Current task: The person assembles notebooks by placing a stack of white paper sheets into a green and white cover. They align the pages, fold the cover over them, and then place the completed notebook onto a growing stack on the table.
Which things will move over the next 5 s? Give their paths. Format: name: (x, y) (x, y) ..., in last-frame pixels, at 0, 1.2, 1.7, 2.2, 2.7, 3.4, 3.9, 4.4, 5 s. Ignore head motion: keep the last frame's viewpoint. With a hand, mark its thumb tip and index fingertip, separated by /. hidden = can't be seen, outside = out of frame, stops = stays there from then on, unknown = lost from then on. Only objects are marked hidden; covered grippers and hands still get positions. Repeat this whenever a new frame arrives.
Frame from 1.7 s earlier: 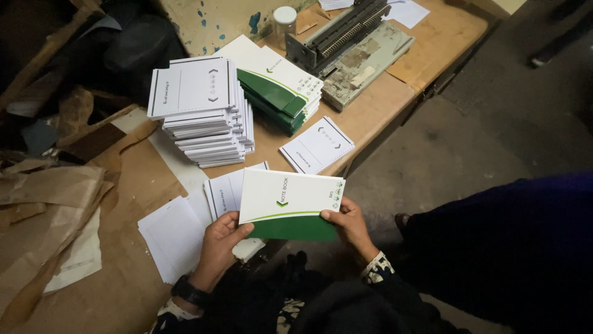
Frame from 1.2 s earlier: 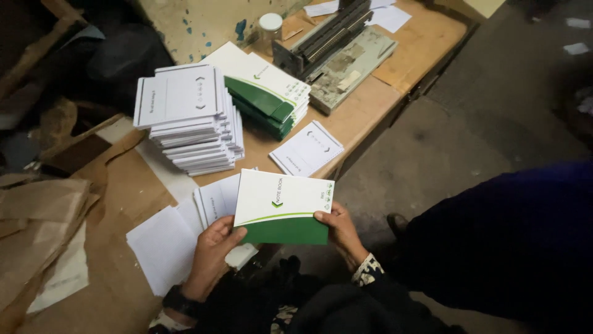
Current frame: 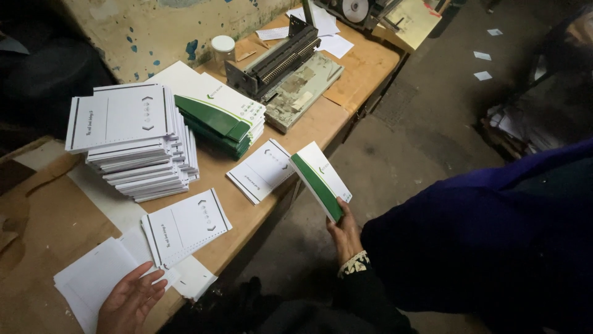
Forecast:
green and white notebook: (321, 181) (323, 181) (322, 180) (319, 179) (316, 180) (309, 184) (314, 172) (314, 178) (304, 176)
left hand: (147, 278)/(151, 266) (146, 280)/(150, 267) (146, 277)/(151, 264) (148, 275)/(151, 263) (148, 279)/(150, 268) (140, 291)/(143, 279) (113, 301)/(119, 286) (124, 302)/(126, 282) (119, 305)/(124, 288)
right hand: (329, 226)/(339, 201) (337, 202)/(339, 200) (338, 194)/(337, 197) (329, 215)/(339, 196) (333, 195)/(331, 195) (328, 198)/(327, 195) (333, 188)/(330, 182) (337, 192)/(334, 186) (327, 189)/(326, 182)

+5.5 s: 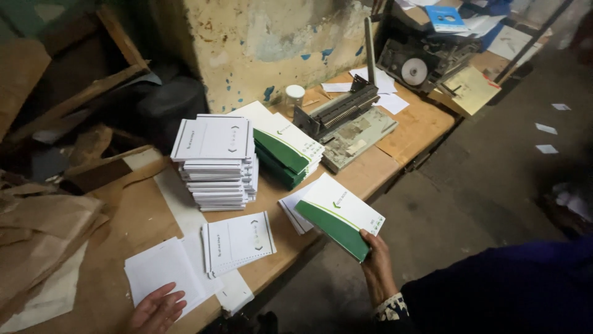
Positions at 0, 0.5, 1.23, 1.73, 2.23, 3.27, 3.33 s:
green and white notebook: (340, 216) (301, 191) (290, 223) (301, 232) (297, 231) stops
right hand: (361, 232)/(361, 226) (329, 208)/(327, 203) (313, 232)/(316, 226) (330, 241)/(327, 234) (326, 242)/(324, 235) stops

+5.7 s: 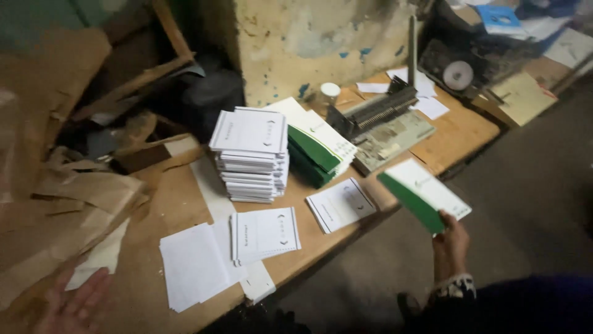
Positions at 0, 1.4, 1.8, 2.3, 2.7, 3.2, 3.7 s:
green and white notebook: (423, 195) (242, 213) (244, 210) (247, 145) (250, 128) stops
left hand: (59, 283)/(75, 264) (232, 232)/(228, 222) (226, 219)/(227, 206) (228, 151)/(228, 155) (226, 143)/(218, 145) (227, 145)/(212, 148) (225, 148)/(211, 149)
right hand: (441, 208)/(444, 208) (267, 234)/(266, 217) (277, 235)/(280, 231) (265, 176)/(267, 174) (255, 151)/(267, 152) (259, 152)/(275, 154) (265, 152)/(275, 155)

